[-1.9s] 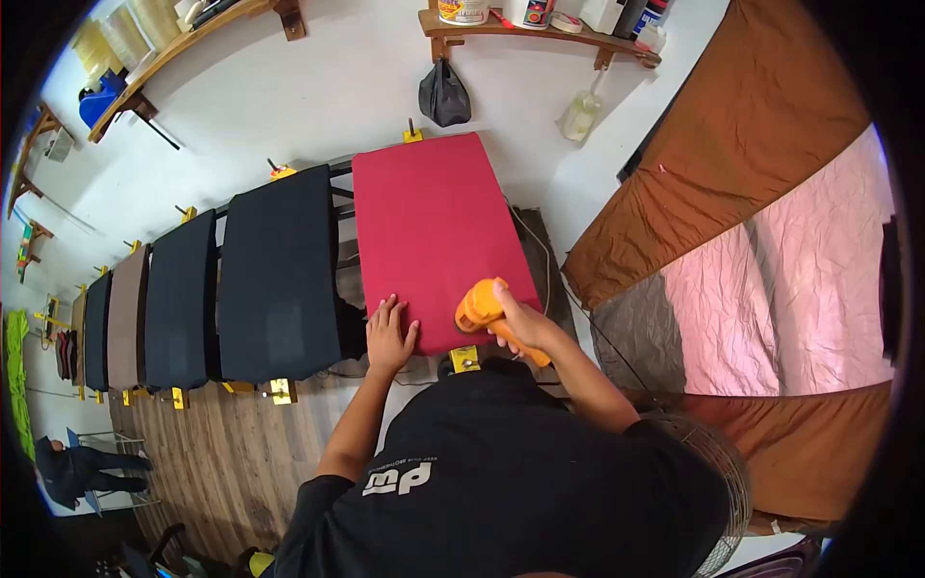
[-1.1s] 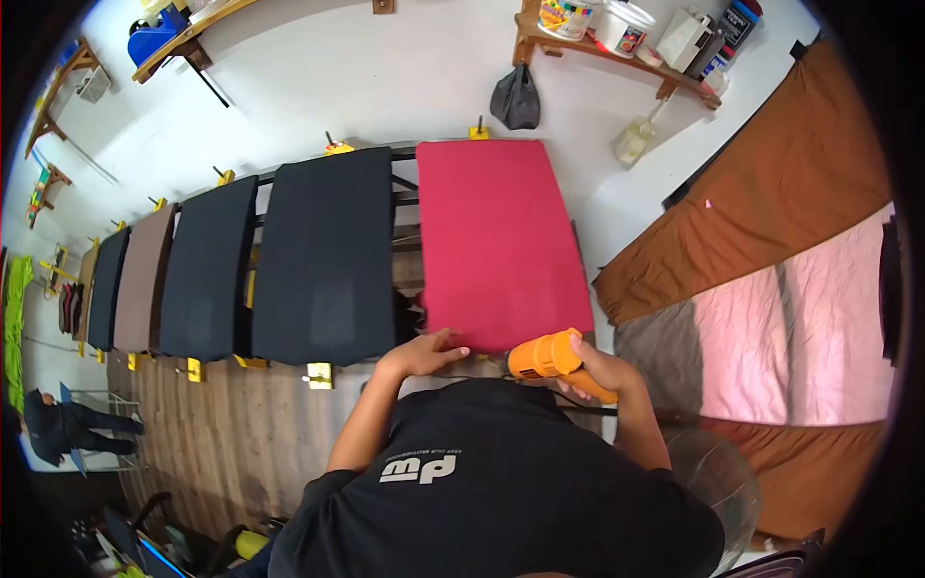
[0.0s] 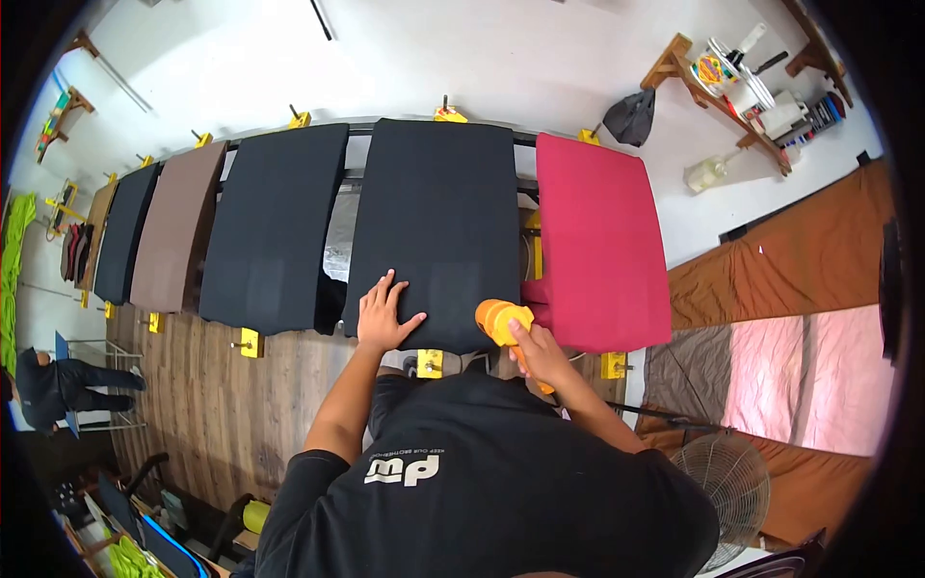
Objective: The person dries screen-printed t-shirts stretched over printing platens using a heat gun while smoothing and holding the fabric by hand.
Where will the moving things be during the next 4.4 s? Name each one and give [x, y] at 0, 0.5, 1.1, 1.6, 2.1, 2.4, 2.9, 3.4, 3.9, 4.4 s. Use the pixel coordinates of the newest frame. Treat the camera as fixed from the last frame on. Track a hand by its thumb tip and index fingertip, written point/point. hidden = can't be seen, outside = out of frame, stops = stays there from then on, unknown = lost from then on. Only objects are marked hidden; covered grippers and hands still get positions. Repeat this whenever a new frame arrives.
orange heat gun: [504, 322] [489, 310] [489, 289] [496, 326] [493, 275] [496, 339] [488, 276] [486, 325] [492, 282] [487, 307]
right hand: [512, 319]/[512, 352] [511, 306]/[485, 338] [503, 284]/[492, 317] [516, 322]/[497, 353] [518, 269]/[491, 309] [514, 334]/[500, 370] [506, 271]/[490, 307] [506, 319]/[495, 359] [509, 278]/[492, 313] [501, 305]/[495, 331]

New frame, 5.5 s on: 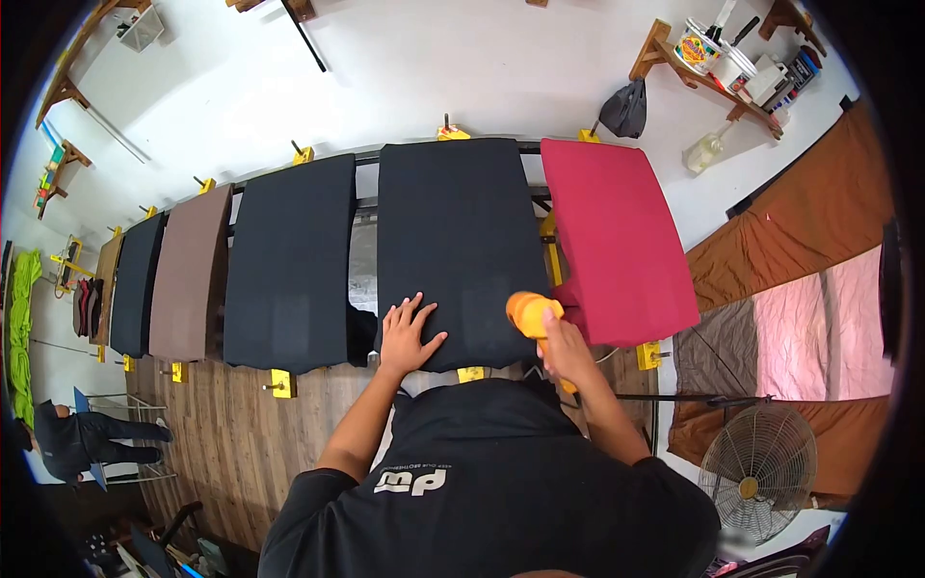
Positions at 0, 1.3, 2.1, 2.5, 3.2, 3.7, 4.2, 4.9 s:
orange heat gun: [532, 315] [527, 302] [535, 322] [519, 288] [518, 289] [506, 327] [501, 287] [499, 342]
right hand: [554, 304]/[542, 348] [541, 298]/[531, 328] [556, 318]/[538, 351] [541, 277]/[522, 317] [540, 278]/[523, 321] [521, 314]/[522, 350] [518, 275]/[510, 319] [513, 323]/[514, 370]

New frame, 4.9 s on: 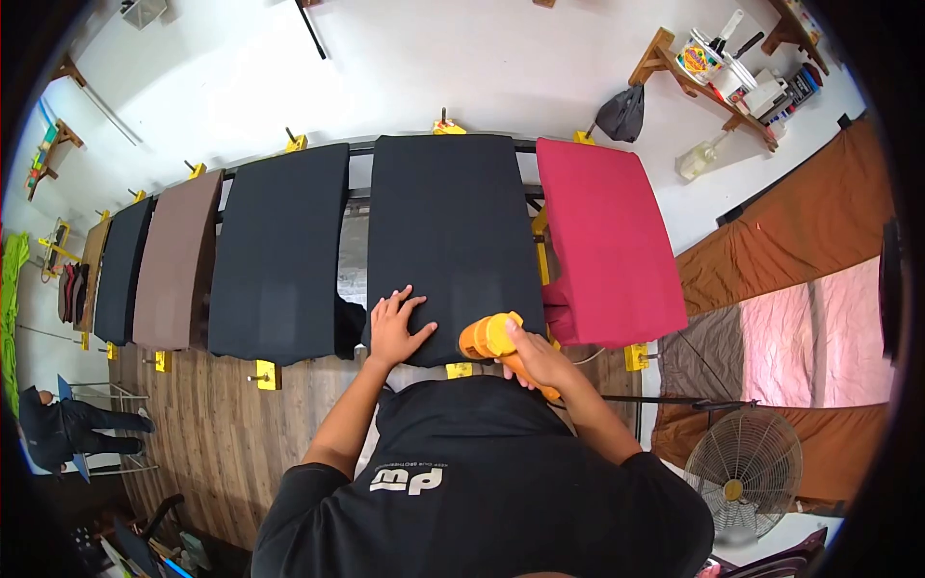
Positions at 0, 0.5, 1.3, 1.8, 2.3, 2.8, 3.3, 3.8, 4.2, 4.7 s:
orange heat gun: [491, 338] [477, 285] [499, 355] [499, 315] [493, 279] [506, 299] [500, 256] [514, 307] [508, 270] [520, 292]
left hand: [430, 319]/[420, 296] [469, 274]/[482, 260] [518, 378]/[512, 337] [513, 330]/[508, 301] [484, 262]/[503, 261] [491, 272]/[515, 283] [487, 230]/[508, 239] [504, 274]/[522, 282] [500, 242]/[517, 251] [512, 261]/[529, 271]
right hand: [508, 319]/[505, 367] [488, 272]/[484, 309] [496, 345]/[489, 352] [498, 303]/[489, 329] [496, 257]/[489, 284] [502, 285]/[494, 306] [494, 243]/[490, 253] [513, 283]/[510, 316] [506, 254]/[503, 284] [521, 270]/[518, 310]

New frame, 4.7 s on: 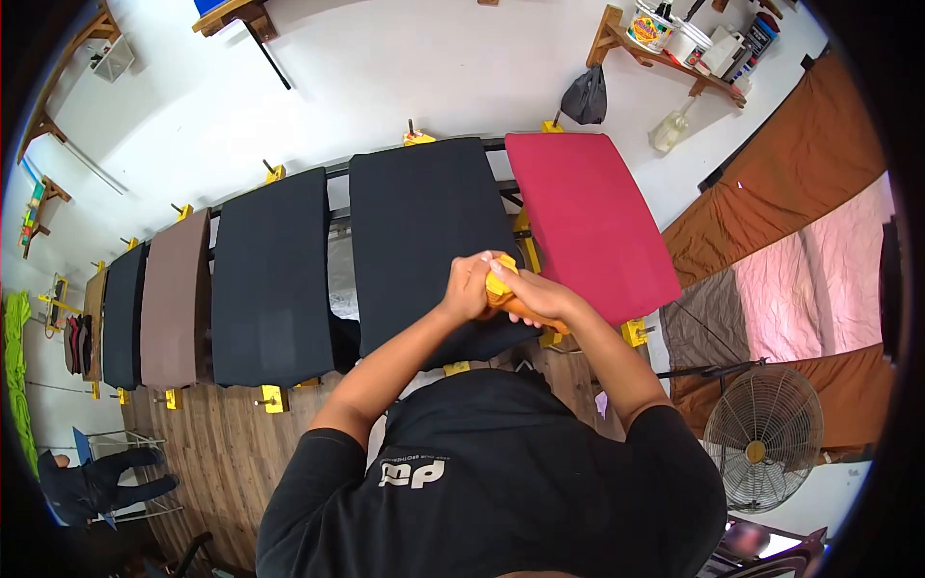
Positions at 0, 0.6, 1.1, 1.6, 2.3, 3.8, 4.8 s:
orange heat gun: [499, 282] [491, 253] [509, 307] [495, 258] [517, 294] [505, 256] [557, 332]
left hand: [485, 253]/[505, 261] [456, 235]/[471, 236] [414, 328]/[403, 305] unknown
right hand: [494, 260]/[501, 301] [495, 236]/[493, 255] [519, 283]/[513, 314] [509, 236]/[499, 265] [532, 270]/[519, 303] [526, 237]/[507, 265] [531, 360]/[541, 358]

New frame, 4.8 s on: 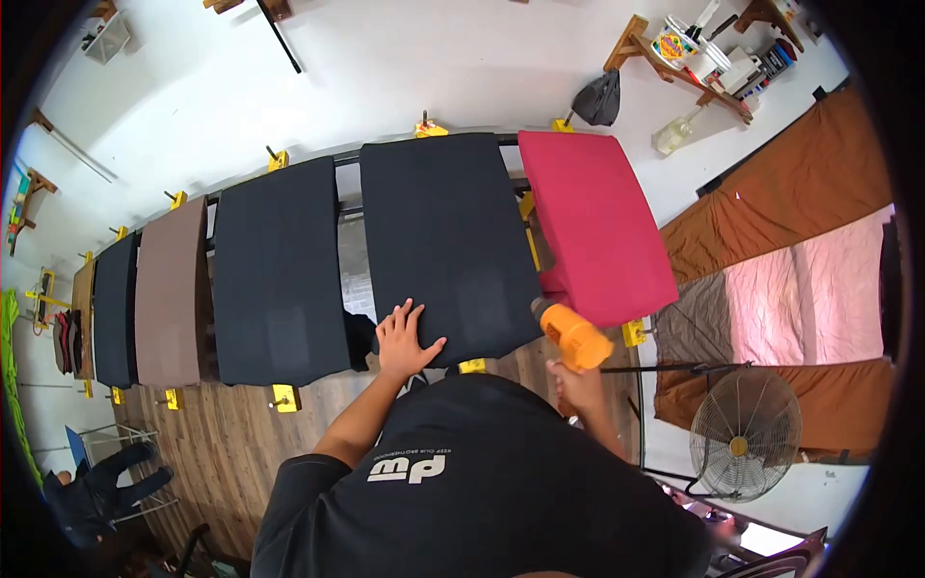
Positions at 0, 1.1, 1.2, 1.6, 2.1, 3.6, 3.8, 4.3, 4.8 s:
orange heat gun: [574, 337] [542, 351] [547, 344] [560, 334] [538, 290] [523, 283] [530, 312] [527, 329] [507, 282]
right hand: [550, 362]/[558, 360] [536, 376]/[541, 360] [538, 370]/[543, 357] [552, 362]/[554, 348] [531, 320]/[537, 324] [524, 313]/[525, 312] [533, 336]/[532, 327] [534, 356]/[531, 351] [511, 314]/[513, 311]

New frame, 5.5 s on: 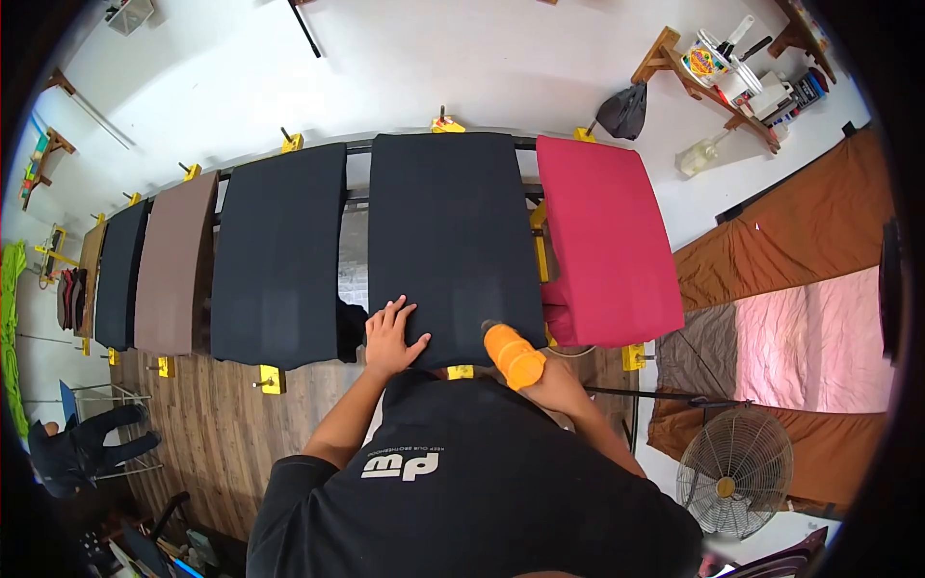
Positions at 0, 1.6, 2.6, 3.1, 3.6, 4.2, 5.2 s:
orange heat gun: [512, 355] [494, 326] [499, 351] [498, 296] [511, 346] [511, 285] [516, 286]
right hand: [516, 379]/[520, 364] [501, 357]/[502, 352] [513, 384]/[514, 382] [499, 327]/[501, 334] [520, 369]/[518, 357] [509, 316]/[511, 319] [512, 319]/[513, 321]

